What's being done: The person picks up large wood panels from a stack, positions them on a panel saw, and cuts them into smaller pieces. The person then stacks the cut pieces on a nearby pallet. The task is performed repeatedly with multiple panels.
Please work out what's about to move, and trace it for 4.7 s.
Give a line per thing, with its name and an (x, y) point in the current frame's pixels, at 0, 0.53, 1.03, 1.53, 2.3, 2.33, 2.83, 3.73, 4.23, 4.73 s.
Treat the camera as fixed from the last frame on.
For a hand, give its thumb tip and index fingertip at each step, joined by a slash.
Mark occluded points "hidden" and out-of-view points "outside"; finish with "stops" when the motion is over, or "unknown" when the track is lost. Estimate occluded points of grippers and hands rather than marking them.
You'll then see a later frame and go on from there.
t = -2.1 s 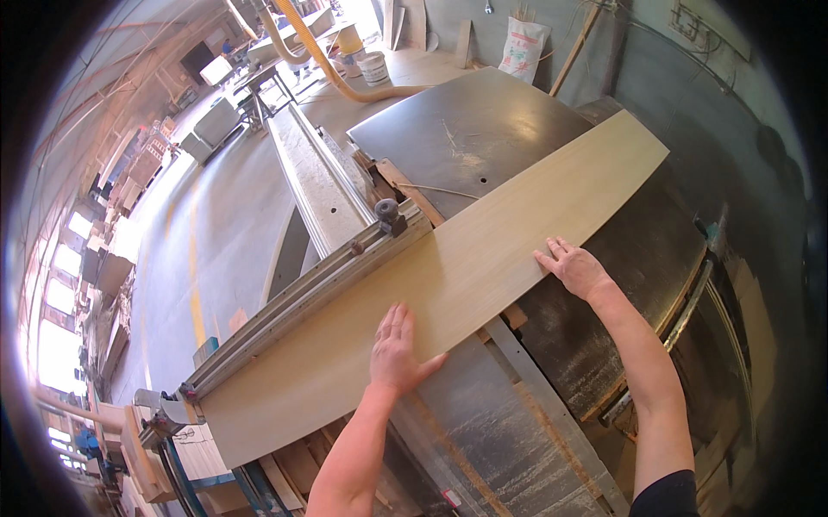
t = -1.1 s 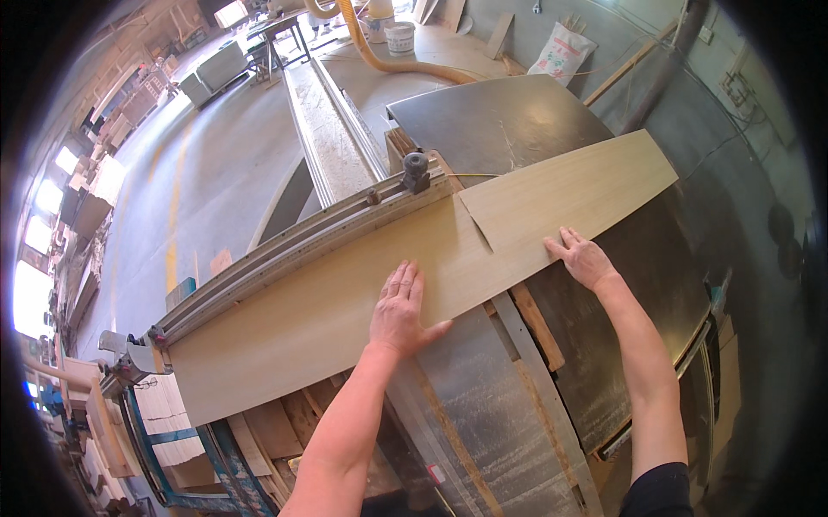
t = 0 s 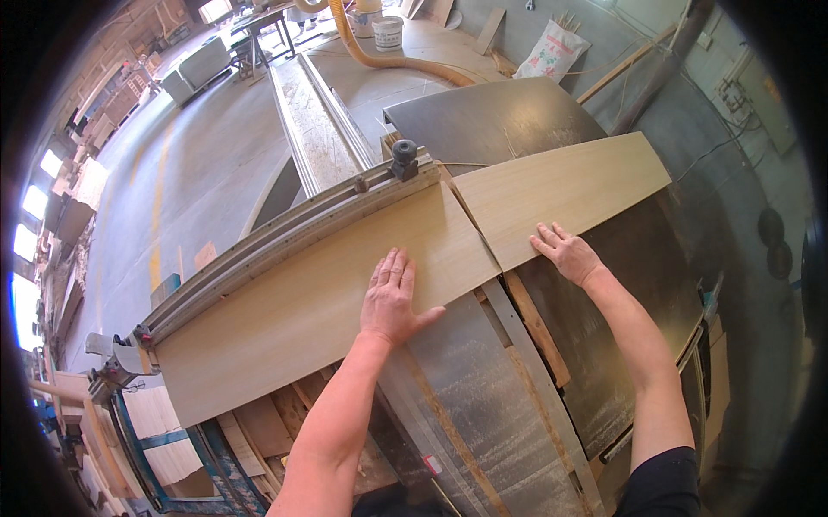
light wood panel: (323, 295) (307, 310) (321, 298) (334, 292) (317, 293) (314, 294) (289, 324) (173, 489) (157, 512) (181, 487)
light wood panel: (567, 194) (572, 209) (594, 215) (598, 232) (632, 261) stops
sliding saw table with crosscut fence: (285, 240) (274, 250) (289, 237) (290, 239) (252, 239) stops
left hand: (438, 307)/(410, 259) (441, 305)/(410, 257) (441, 306)/(411, 259) (435, 305)/(406, 260) (277, 363)/(288, 361) (276, 359)/(288, 357) (280, 348)/(279, 341) (193, 495)/(194, 483) (173, 501)/(178, 496) (185, 500)/(190, 490)
right hand: (551, 249)/(534, 236) (566, 262)/(550, 247) (575, 262)/(563, 246) (511, 248)/(526, 212) (651, 254)/(644, 239) (660, 273)/(651, 255) (527, 454)/(516, 427) (381, 455)/(374, 450) (228, 514)/(230, 503) outside

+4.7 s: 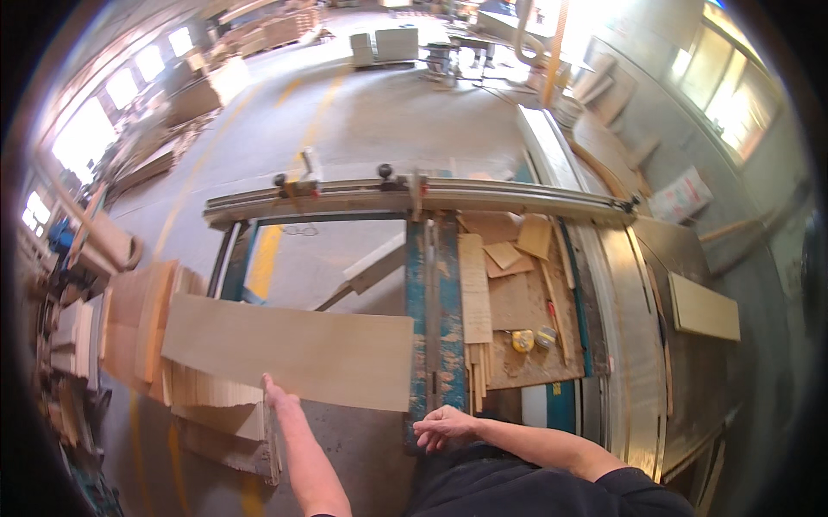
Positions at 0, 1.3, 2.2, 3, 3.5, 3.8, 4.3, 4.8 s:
light wood panel: (285, 352) (268, 353) stops
light wood panel: (704, 309) (704, 309) (693, 308) (699, 363) (688, 383) (687, 375) (684, 361) (644, 357)
left hand: (259, 373)/(269, 366) (556, 359)/(553, 354) (603, 373)/(601, 371) (604, 371)/(604, 370) (609, 375)/(609, 371) (576, 404)/(572, 400) (582, 414)/(570, 402) (579, 400)/(580, 402)
right hand: (414, 421)/(417, 433) (728, 403)/(729, 396) (673, 279)/(677, 271) (678, 365)/(682, 352) (670, 427)/(687, 422) (666, 438)/(660, 449) (671, 409)/(660, 407) (598, 403)/(587, 407)

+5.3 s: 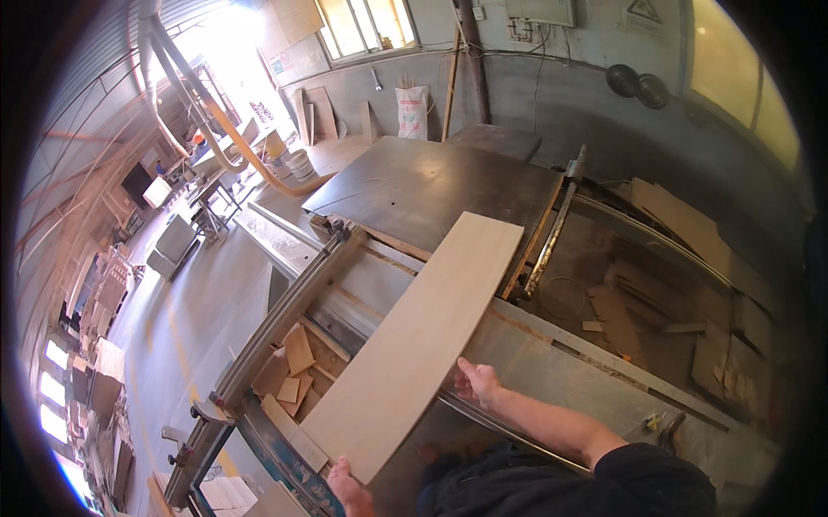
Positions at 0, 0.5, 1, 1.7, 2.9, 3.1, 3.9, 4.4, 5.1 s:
light wood panel: (417, 339) (370, 362) (353, 354) (351, 352) (346, 352) (343, 349) stops
left hand: (342, 456)/(350, 453) (282, 458)/(292, 459) (277, 445)/(282, 445) (267, 448)/(267, 448) (265, 456)/(268, 457) (269, 441)/(260, 447) (339, 403)/(321, 380) (343, 396)/(323, 377) (343, 396)/(323, 377)
right hand: (459, 358)/(458, 373) (423, 334)/(422, 343) (390, 330)/(395, 338) (370, 342)/(376, 349) (418, 264)/(423, 251) (418, 265)/(424, 253) (427, 275)/(413, 268) (432, 272)/(418, 266) (432, 275)/(420, 266)

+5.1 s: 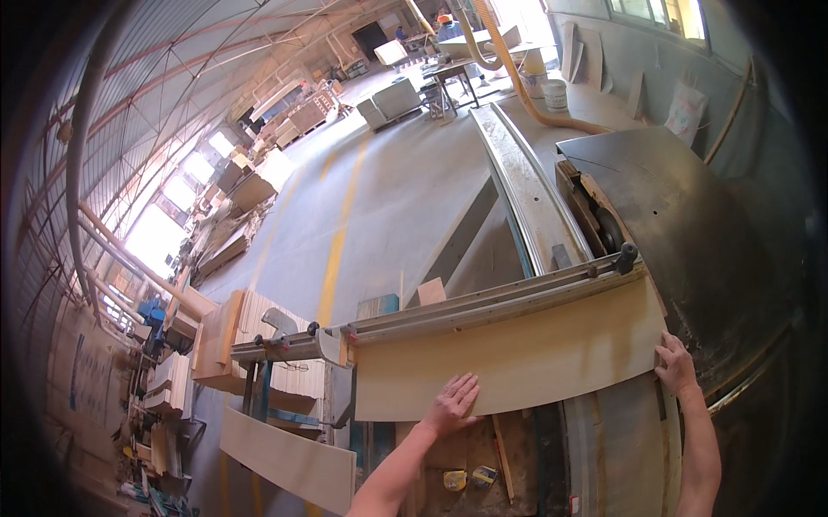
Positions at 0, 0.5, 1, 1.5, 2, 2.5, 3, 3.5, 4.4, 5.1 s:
light wood panel: (515, 358) (508, 363) (514, 357) (526, 354) (529, 349) (562, 347) (559, 350) (562, 349) (554, 343) (547, 343)
sliding saw table with crosscut fence: (479, 310) (479, 310) (479, 310) (479, 310) (479, 310) (479, 310) (479, 310) (479, 310) (479, 310) (493, 298)
left hand: (480, 415)/(478, 386) (482, 417)/(474, 387) (372, 387)/(363, 382) (366, 388)/(357, 382) (483, 398)/(469, 373) (532, 406)/(533, 376) (529, 403)/(530, 374) (552, 385)/(556, 364) (652, 343)/(661, 323) (612, 330)/(610, 300)
right hand: (660, 368)/(658, 348) (650, 342)/(665, 326) (652, 344)/(664, 328) (644, 348)/(659, 334) (642, 349)/(656, 335) (637, 347)/(651, 335) (617, 357)/(634, 339) (583, 392)/(590, 367) stops

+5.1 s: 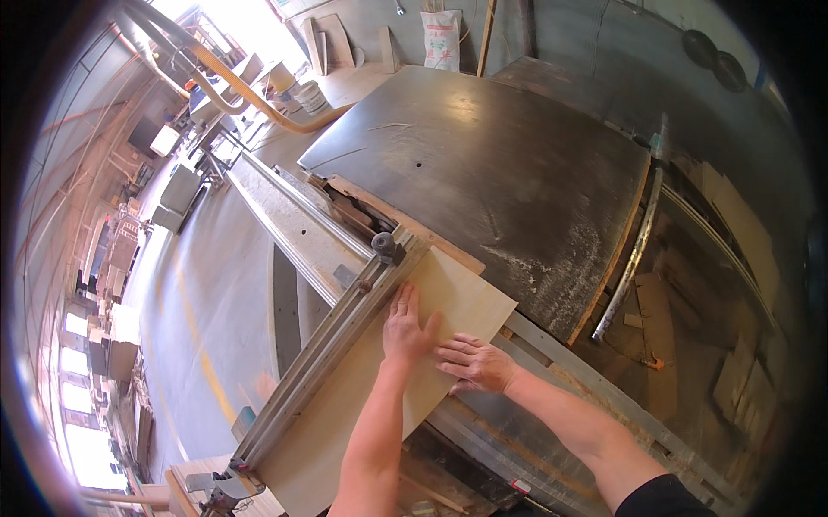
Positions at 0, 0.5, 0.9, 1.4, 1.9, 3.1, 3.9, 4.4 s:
light wood panel: (375, 375) (371, 370) (369, 372) (368, 375) (363, 374) (324, 347) (306, 334) (301, 326)
sliding saw table with crosscut fence: (321, 349) (321, 351) (323, 349) (323, 349) (318, 343) (288, 319) (272, 308) (264, 300)
left hand: (437, 314)/(414, 287) (482, 295)/(483, 271) (487, 294)/(484, 266) (440, 302)/(420, 275) (429, 300)/(409, 273) (397, 270)/(373, 245) (380, 259)/(357, 237) (375, 299)/(344, 267)
right hand: (455, 389)/(441, 364) (452, 384)/(438, 359) (453, 382)/(439, 357) (450, 383)/(435, 355) (444, 377)/(431, 352) (400, 343)/(396, 298) (381, 322)/(376, 278) (381, 311)/(383, 269)

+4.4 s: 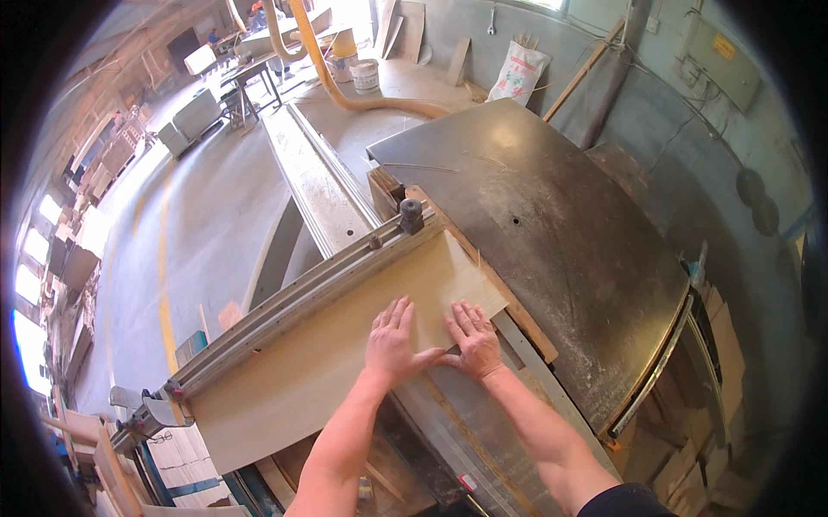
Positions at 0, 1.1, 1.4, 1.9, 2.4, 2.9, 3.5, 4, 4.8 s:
light wood panel: (343, 352) (336, 339) (331, 337) (325, 325) (319, 315) (312, 304) (314, 290) (310, 297) (283, 294)
sliding saw table with crosscut fence: (295, 304) (290, 291) (288, 290) (284, 281) (283, 274) (279, 268) (281, 257) (260, 265) (260, 265)
left hand: (439, 349)/(410, 303) (416, 352)/(407, 306) (412, 348)/(404, 302) (406, 336)/(398, 293) (402, 327)/(394, 285) (396, 318)/(389, 276) (391, 303)/(383, 266) (334, 335)/(327, 338) (287, 305)/(295, 307)
right hand: (435, 358)/(449, 316) (428, 342)/(447, 297) (424, 339)/(445, 294) (418, 328)/(440, 284) (414, 320)/(436, 276) unknown

